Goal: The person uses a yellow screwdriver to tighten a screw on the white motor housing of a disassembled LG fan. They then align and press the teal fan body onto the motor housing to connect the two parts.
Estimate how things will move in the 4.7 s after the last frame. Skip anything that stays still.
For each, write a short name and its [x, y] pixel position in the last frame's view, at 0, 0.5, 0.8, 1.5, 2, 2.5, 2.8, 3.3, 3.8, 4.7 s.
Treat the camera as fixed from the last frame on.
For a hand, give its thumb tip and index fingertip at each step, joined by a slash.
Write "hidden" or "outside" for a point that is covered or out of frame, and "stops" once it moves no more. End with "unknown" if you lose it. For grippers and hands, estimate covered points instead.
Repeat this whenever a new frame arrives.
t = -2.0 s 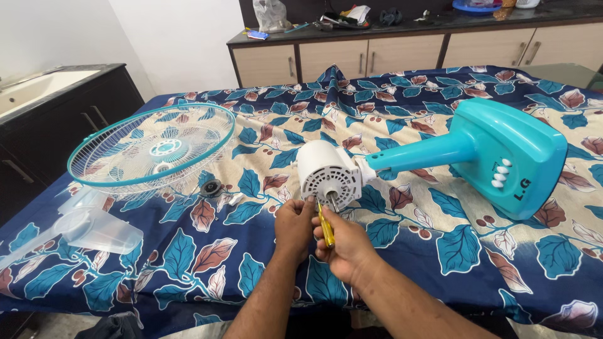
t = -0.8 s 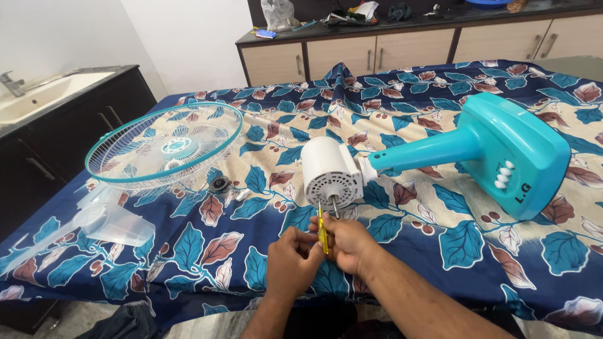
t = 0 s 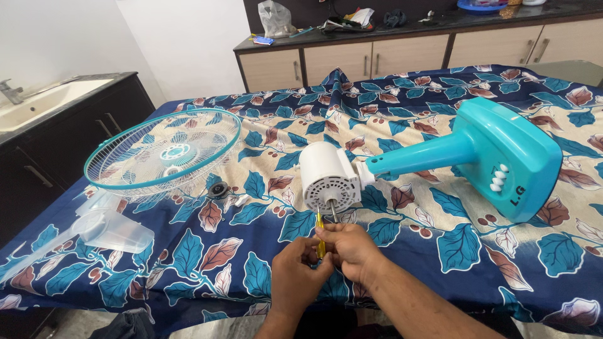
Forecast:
yellow screwdriver: [320, 234] [321, 229] [323, 236] [322, 228] [320, 230] [314, 233] [318, 234] [318, 227] [315, 226] [311, 216]
left hand: [330, 257]/[320, 245] [329, 258]/[321, 241] [327, 249]/[318, 242] [329, 240]/[313, 235] [323, 241]/[305, 231] [326, 241]/[307, 234] [319, 240]/[320, 244] [322, 235]/[330, 242] [320, 231]/[313, 233] [316, 220]/[323, 224]
right hand: [320, 229]/[317, 231] [317, 225]/[317, 232] [326, 224]/[317, 229] [322, 221]/[317, 228] [324, 218]/[317, 227] [315, 222]/[311, 228] [318, 221]/[311, 227] [332, 208]/[329, 228] stops

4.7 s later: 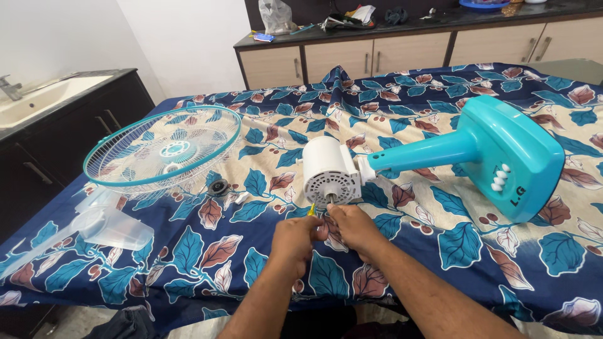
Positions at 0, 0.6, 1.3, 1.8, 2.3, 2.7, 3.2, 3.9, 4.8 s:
yellow screwdriver: [311, 214] [309, 218] [314, 211] [316, 218] [312, 207] [311, 219] [310, 208] [314, 214] [315, 233]
left hand: [315, 218]/[323, 222] [309, 211]/[316, 216] [312, 215]/[318, 222] [312, 214]/[321, 211] [320, 224]/[308, 206] [309, 213]/[320, 216] [312, 208]/[311, 217] [314, 211]/[321, 210] [306, 209]/[319, 209]
right hand: [329, 205]/[328, 225] [328, 205]/[326, 225] [327, 208]/[325, 227] [328, 207]/[321, 223] [328, 207]/[324, 226] [327, 207]/[319, 223] [327, 209]/[319, 224] [328, 210]/[319, 226] [321, 215]/[321, 230]

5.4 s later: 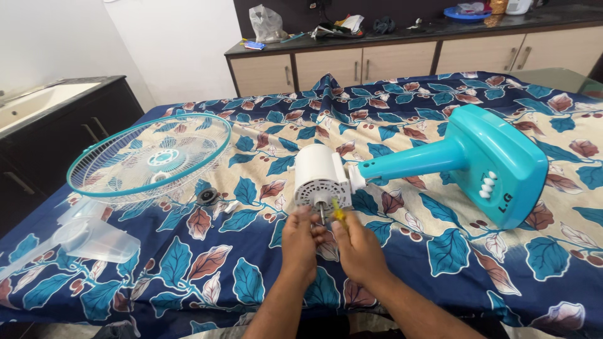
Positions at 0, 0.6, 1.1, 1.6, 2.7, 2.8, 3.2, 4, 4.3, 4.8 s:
yellow screwdriver: [338, 215] [341, 220] [338, 221] [339, 229] [344, 226] [343, 225] [342, 224] [342, 231] [344, 231] [331, 236]
left hand: [305, 209]/[312, 212] [323, 216]/[330, 221] [324, 214]/[332, 222] [324, 214]/[332, 223] [325, 214]/[331, 229] [324, 215]/[331, 229] [324, 214]/[331, 228] [324, 215]/[332, 229] [316, 215]/[328, 226] [311, 224]/[323, 213]
right hand: [337, 224]/[336, 220] [343, 227]/[346, 223] [340, 223]/[328, 233] [340, 224]/[330, 232] [348, 213]/[336, 225] [350, 212]/[343, 225] [345, 212]/[338, 224] [337, 212]/[338, 224] [346, 218]/[333, 222] [325, 231]/[321, 229]

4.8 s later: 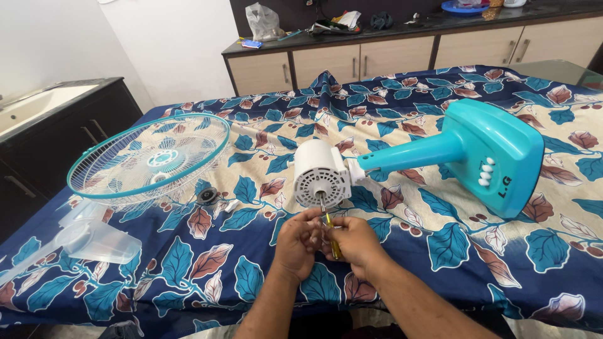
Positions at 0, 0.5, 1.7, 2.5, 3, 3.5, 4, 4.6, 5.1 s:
yellow screwdriver: [332, 234] [330, 231] [325, 220] [334, 210] [322, 201] [324, 201] [325, 211] [327, 216] [326, 216]
left hand: [311, 222]/[322, 211] [312, 227]/[325, 208] [316, 212]/[322, 217] [315, 213]/[321, 220] [317, 211]/[319, 220] [320, 213]/[322, 222] [318, 212]/[325, 221] [345, 246]/[323, 205] [345, 245]/[321, 207]
right hand: [325, 228]/[321, 227] [322, 222]/[321, 223] [329, 215]/[325, 219] [336, 216]/[329, 213] [322, 207]/[321, 207] [325, 205]/[330, 203] [327, 200]/[327, 206] stops

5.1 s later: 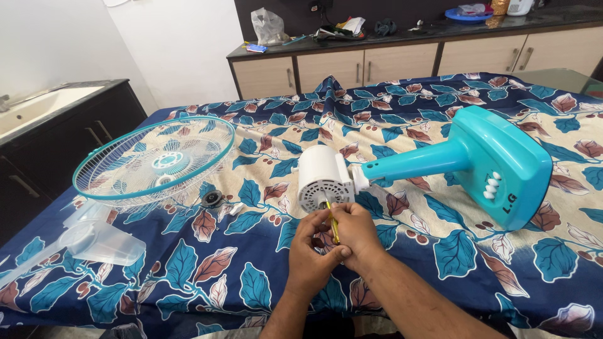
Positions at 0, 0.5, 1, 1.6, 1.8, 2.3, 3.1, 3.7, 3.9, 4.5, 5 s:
yellow screwdriver: [333, 221] [332, 222] [332, 222] [327, 220] [324, 219] [324, 220] [299, 225] [242, 214] [250, 211] [193, 219] [193, 219]
teal fan body with white motor housing: [433, 160] [433, 160] [433, 160] [433, 160] [433, 160] [433, 160] [432, 160] [501, 152] [501, 152] [501, 152] [430, 150]
left hand: [351, 251]/[328, 212] [351, 252]/[328, 212] [347, 247]/[330, 211] [334, 239]/[323, 211] [332, 236]/[323, 209] [337, 239]/[322, 207] [312, 245]/[300, 217] [251, 232]/[245, 206] [260, 229]/[251, 206] [288, 205]/[295, 215] [328, 202]/[337, 210]
right hand: [334, 203]/[331, 211] [331, 202]/[331, 210] [332, 203]/[332, 211] [326, 212]/[325, 228] [330, 216]/[320, 225] [329, 212]/[319, 227] [323, 207]/[286, 240] [278, 251]/[280, 212] [283, 248]/[288, 214] [347, 167]/[353, 160] [404, 156]/[394, 164]

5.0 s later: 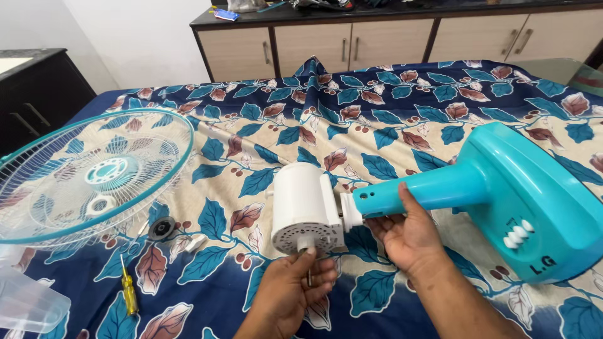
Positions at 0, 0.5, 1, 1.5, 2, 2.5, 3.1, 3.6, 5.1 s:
yellow screwdriver: [128, 287] [128, 287] [128, 287] [111, 295] [123, 289] [124, 298] [124, 306] stops
teal fan body with white motor housing: [441, 189] [404, 165] [384, 170] [392, 175] [392, 175] [392, 175] [392, 175] [392, 175] [397, 172]
small white plastic knob: [195, 244] [195, 244] [195, 244] [195, 244] [194, 271] [342, 193] hidden hidden [350, 246]
left hand: [309, 251]/[320, 259] [275, 211]/[279, 221] [256, 216]/[267, 234] [130, 283]/[108, 282] [131, 287]/[115, 289] [134, 263]/[126, 260] [126, 265]/[117, 268] [123, 269]/[106, 274] [269, 219]/[242, 178]
right hand: [404, 189]/[389, 193] [358, 163]/[351, 165] [345, 191]/[339, 204] [194, 286]/[173, 259] [193, 274]/[189, 263] [337, 195]/[340, 186] [340, 246]/[338, 238] [308, 260]/[317, 235] [384, 175]/[376, 179]

